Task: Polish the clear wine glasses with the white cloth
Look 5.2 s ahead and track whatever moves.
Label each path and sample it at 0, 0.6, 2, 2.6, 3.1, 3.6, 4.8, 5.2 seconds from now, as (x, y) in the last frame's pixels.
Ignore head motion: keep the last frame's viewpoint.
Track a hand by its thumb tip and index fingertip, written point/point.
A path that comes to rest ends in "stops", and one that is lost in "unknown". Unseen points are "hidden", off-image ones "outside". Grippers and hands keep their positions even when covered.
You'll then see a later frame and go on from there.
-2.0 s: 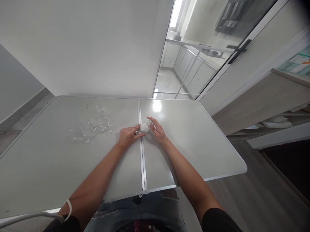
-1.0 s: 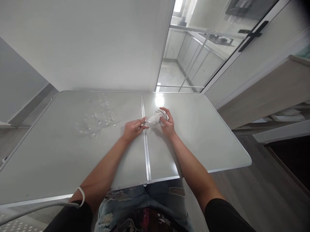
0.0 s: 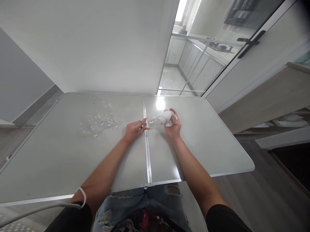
white cloth: (167, 118) (158, 118) hidden hidden (166, 113) (162, 115) (158, 121) (158, 122)
left hand: (148, 128)/(148, 120) (150, 132)/(150, 123) (148, 199)/(157, 191) unknown
right hand: (171, 115)/(170, 110) (163, 120)/(160, 118) unknown

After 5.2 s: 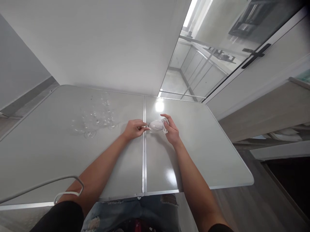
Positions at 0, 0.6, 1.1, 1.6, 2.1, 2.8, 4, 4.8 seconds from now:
white cloth: (159, 125) (159, 125) (159, 122) (160, 122) (157, 116) (156, 125) (159, 119) (150, 114)
clear wine glass: (154, 126) (154, 126) (153, 125) (153, 127) (146, 117) (153, 122) (151, 120) (145, 115)
left hand: (150, 129)/(147, 128) (149, 128)/(148, 128) (148, 126)/(146, 127) (149, 129)/(148, 129) (145, 120)/(142, 122) (147, 124)/(146, 125) (147, 125)/(146, 128) (143, 121)/(143, 124)
right hand: (166, 121)/(162, 118) (166, 121)/(162, 120) (161, 126)/(159, 117) (160, 123)/(158, 122) (157, 123)/(157, 113) (163, 120)/(161, 118) (160, 126)/(159, 114) (148, 121)/(150, 111)

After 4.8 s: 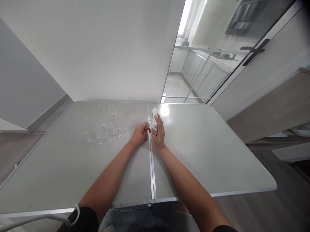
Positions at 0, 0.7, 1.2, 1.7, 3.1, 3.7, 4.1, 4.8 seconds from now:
white cloth: (154, 120) (154, 123) (150, 127) (148, 129) (150, 125) (154, 123) (160, 126) (158, 125)
clear wine glass: (150, 121) (150, 118) (149, 119) (147, 121) (149, 122) (154, 122) (157, 123) (159, 122)
left hand: (149, 127)/(149, 130) (148, 125)/(147, 130) (146, 124)/(146, 123) (143, 124)/(143, 119) (145, 124)/(149, 117) (148, 127)/(152, 118) (153, 133)/(152, 140) (153, 134)/(153, 137)
right hand: (153, 127)/(153, 118) (159, 122)/(154, 120) (154, 125)/(149, 124) (150, 127)/(148, 124) (150, 126)/(152, 118) (154, 124)/(158, 116) (164, 122)/(158, 118) (157, 123)/(157, 119)

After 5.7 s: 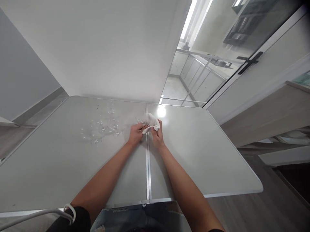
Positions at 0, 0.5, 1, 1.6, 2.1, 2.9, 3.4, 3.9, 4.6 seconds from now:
white cloth: (153, 124) (148, 127) (146, 129) (147, 128) (148, 128) (148, 129) (157, 126) (153, 125) (153, 125)
clear wine glass: (144, 121) (148, 119) (143, 119) (142, 121) (142, 121) (142, 121) (143, 123) (138, 125) (134, 124)
left hand: (148, 126)/(148, 129) (148, 125)/(144, 127) (144, 124)/(143, 115) (144, 124)/(142, 115) (144, 124)/(142, 115) (142, 123)/(143, 116) (148, 128)/(143, 118) (148, 126)/(146, 125) (145, 123)/(143, 122)
right hand: (152, 127)/(153, 120) (149, 126)/(148, 123) (145, 128)/(144, 128) (144, 129)/(146, 129) (144, 129)/(146, 128) (146, 126)/(146, 129) (159, 122)/(157, 123) (154, 122)/(152, 121) (152, 125)/(151, 121)

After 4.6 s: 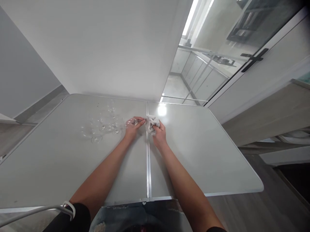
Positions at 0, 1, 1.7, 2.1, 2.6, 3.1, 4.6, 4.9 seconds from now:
white cloth: (153, 124) (154, 125) (159, 127) (150, 132) (163, 125) (173, 130) (145, 131) (157, 134)
clear wine glass: (134, 122) (135, 123) (141, 122) (146, 120) (163, 117) (173, 119) stops
clear wine glass: (114, 125) (114, 125) (114, 125) (114, 125) (114, 125) (114, 125) (134, 126) (144, 130)
left hand: (146, 122)/(143, 121) (147, 123)/(144, 122) (149, 125)/(147, 121) (148, 123)/(148, 118) (150, 125)/(149, 115) (149, 124)/(150, 122) (142, 118)/(147, 127) (142, 123)/(151, 131)
right hand: (152, 124)/(151, 120) (153, 126)/(153, 125) (160, 126)/(157, 120) (150, 126)/(147, 121) (160, 122)/(159, 121) (171, 121)/(172, 122) (139, 119)/(142, 122) (153, 123)/(154, 125)

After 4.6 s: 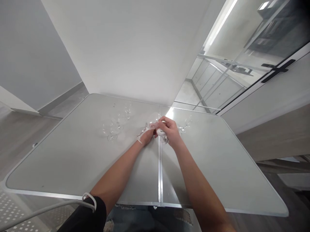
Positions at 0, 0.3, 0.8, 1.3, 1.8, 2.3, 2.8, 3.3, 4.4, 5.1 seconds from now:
white cloth: (162, 134) (171, 138) (168, 131) (168, 129) (165, 132) (170, 130) (167, 134) (162, 134) (165, 131) (164, 130)
clear wine glass: (150, 128) (159, 133) (163, 129) (159, 130) (160, 133) (160, 131) (153, 127) (155, 130) (161, 132) (161, 131)
left hand: (157, 121)/(160, 130) (157, 126)/(165, 134) (162, 127)/(162, 122) (157, 137)/(157, 126) (158, 138)/(158, 128) (158, 137)/(157, 126) (156, 133)/(152, 121) (159, 136)/(156, 125) (160, 138)/(158, 126) (160, 138)/(158, 128)
right hand: (157, 122)/(158, 125) (169, 127)/(168, 129) (176, 125)/(172, 121) (171, 128)/(170, 126) (167, 130)/(167, 128) (175, 126)/(174, 124) (174, 124)/(174, 126) (169, 128)/(165, 122) (168, 132)/(169, 124) (168, 132)/(166, 120)

